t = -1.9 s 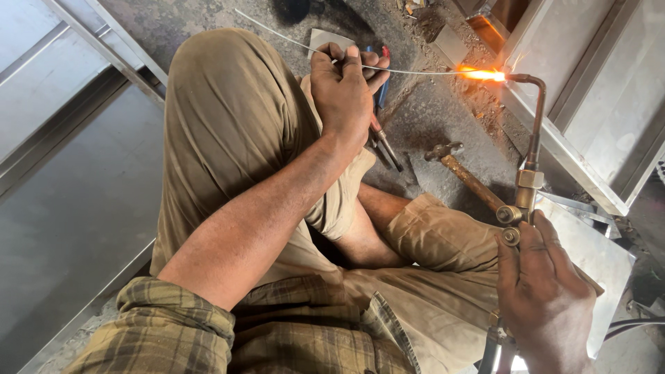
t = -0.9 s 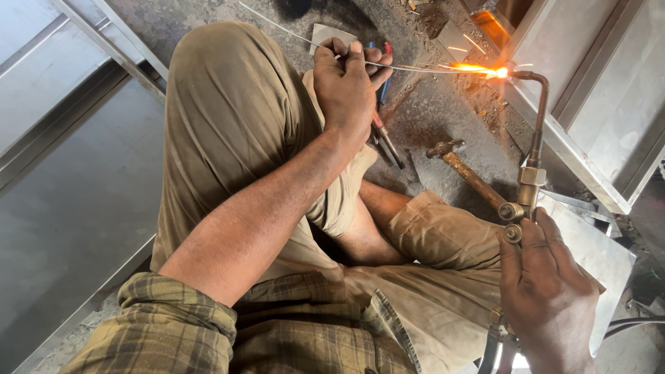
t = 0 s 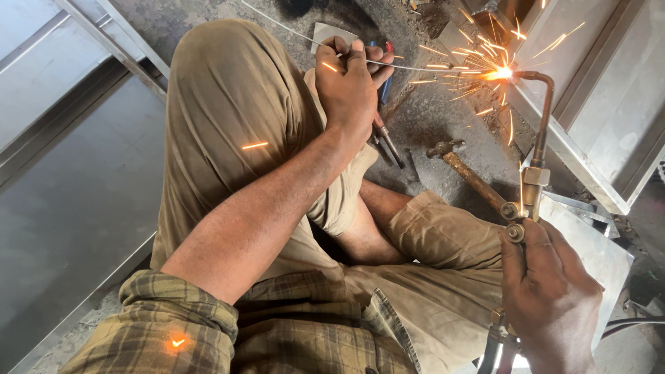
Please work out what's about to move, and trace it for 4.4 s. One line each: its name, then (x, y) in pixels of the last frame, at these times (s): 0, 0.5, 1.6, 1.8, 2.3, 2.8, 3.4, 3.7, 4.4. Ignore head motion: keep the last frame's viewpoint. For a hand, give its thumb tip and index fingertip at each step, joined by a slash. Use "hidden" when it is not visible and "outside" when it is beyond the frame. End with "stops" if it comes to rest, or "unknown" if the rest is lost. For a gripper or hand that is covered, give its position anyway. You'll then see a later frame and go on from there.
brass gas welding torch: (531, 196) (526, 196) (549, 196) (578, 189) (558, 183) (559, 186) (567, 198) (569, 206) (537, 202)
left hand: (360, 44)/(353, 47) (359, 44)/(353, 48) (363, 47)/(352, 41) (360, 48)/(349, 40) (361, 51)/(350, 43) (362, 53)/(351, 45) (361, 52)/(349, 45) (361, 52)/(348, 44) (365, 55)/(365, 61)
right hand: (506, 237)/(526, 217) (503, 236)/(524, 218) (502, 241)/(555, 234) (537, 228)/(569, 234) (528, 216)/(551, 212) (532, 220)/(554, 209) (541, 236)/(570, 219) (537, 237)/(572, 226) (511, 252)/(552, 211)

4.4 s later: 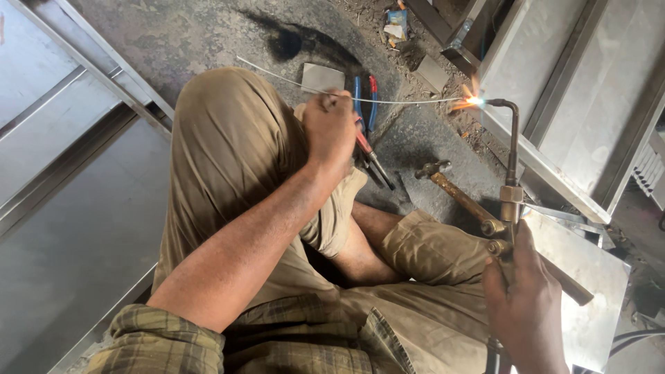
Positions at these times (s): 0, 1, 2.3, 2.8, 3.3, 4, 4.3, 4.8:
thin metal filler rod: (348, 98) (347, 103) (345, 108) stops
left hand: (347, 91)/(348, 96) (378, 106)/(369, 108) (380, 110)/(375, 115) (384, 112)/(378, 117) stops
right hand: (491, 261)/(522, 220) (494, 261)/(501, 217) (496, 263)/(499, 216) (494, 261)/(498, 214) stops

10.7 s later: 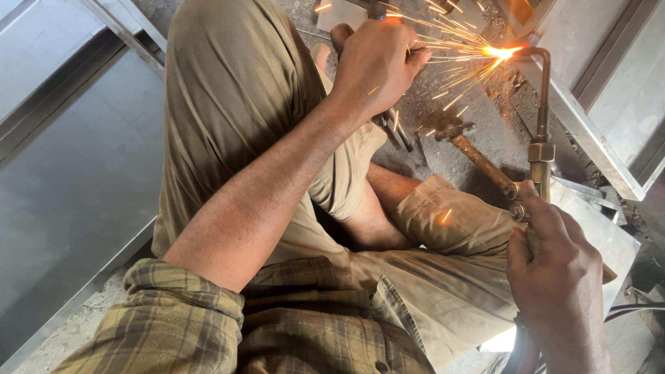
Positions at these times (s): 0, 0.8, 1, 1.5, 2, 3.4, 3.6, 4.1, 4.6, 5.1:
brass gas welding torch: (540, 172) (540, 173) (542, 173) (540, 172) (546, 178) (532, 172) (529, 170) (619, 181) (581, 164) (554, 171)
thin metal filler rod: (387, 51) (389, 52) (389, 52) (389, 51) (410, 39) hidden hidden hidden outside outside
left hand: (431, 52)/(422, 52) (430, 52)/(422, 53) (429, 52)/(421, 56) (432, 51)/(420, 59) (433, 38)/(421, 43) outside/(391, 9) outside/(385, 6) unknown
right hand: (516, 234)/(527, 185) (516, 234)/(528, 186) (517, 233)/(531, 186) (517, 232)/(529, 185) (520, 233)/(536, 192) (508, 227)/(517, 182) (507, 228)/(515, 181) (578, 230)/(635, 192) (559, 213)/(579, 170) (539, 215)/(556, 176)

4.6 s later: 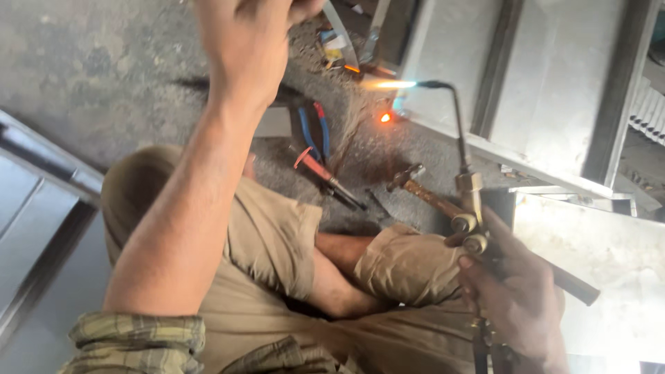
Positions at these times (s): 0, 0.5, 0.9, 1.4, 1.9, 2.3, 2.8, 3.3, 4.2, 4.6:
brass gas welding torch: (472, 203) (467, 209) (454, 205) (452, 205) (453, 204) (454, 204) (452, 203) stops
thin metal filler rod: (324, 5) (320, 21) (320, 30) (318, 32) (319, 32) (319, 31) (313, 30) (314, 32) stops
left hand: outside (332, 17)/(312, 15) (333, 30)/(318, 28) (330, 31)/(316, 25) (331, 31)/(316, 30) (332, 30)/(317, 30) (326, 28)/(311, 26) (328, 31)/(313, 30) stops
right hand: (466, 257)/(476, 208) (462, 259)/(473, 212) (448, 255)/(459, 209) (444, 254)/(460, 209) (448, 255)/(461, 208) (449, 255)/(462, 209) (448, 255)/(461, 208) stops

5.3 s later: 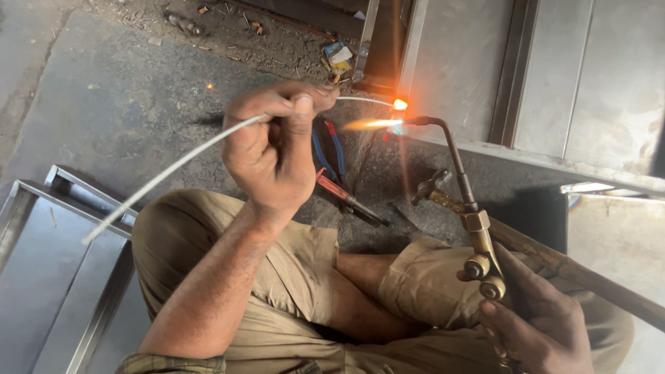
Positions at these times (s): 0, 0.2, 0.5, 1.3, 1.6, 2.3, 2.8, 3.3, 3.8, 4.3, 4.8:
thin metal filler rod: (272, 114) (300, 129) (312, 144) (308, 165) (308, 165) (312, 167) (310, 168) (299, 171) (303, 165) (302, 166) (297, 164)
left hand: (301, 103)/(289, 102) (334, 118)/(323, 116) (345, 129)/(338, 133) (340, 142)/(330, 152) (340, 143)/(331, 152) (342, 144)/(335, 154) (342, 145)/(335, 156) (338, 145)/(327, 156) (339, 146)/(330, 154) (338, 146)/(329, 153) (332, 146)/(324, 150)

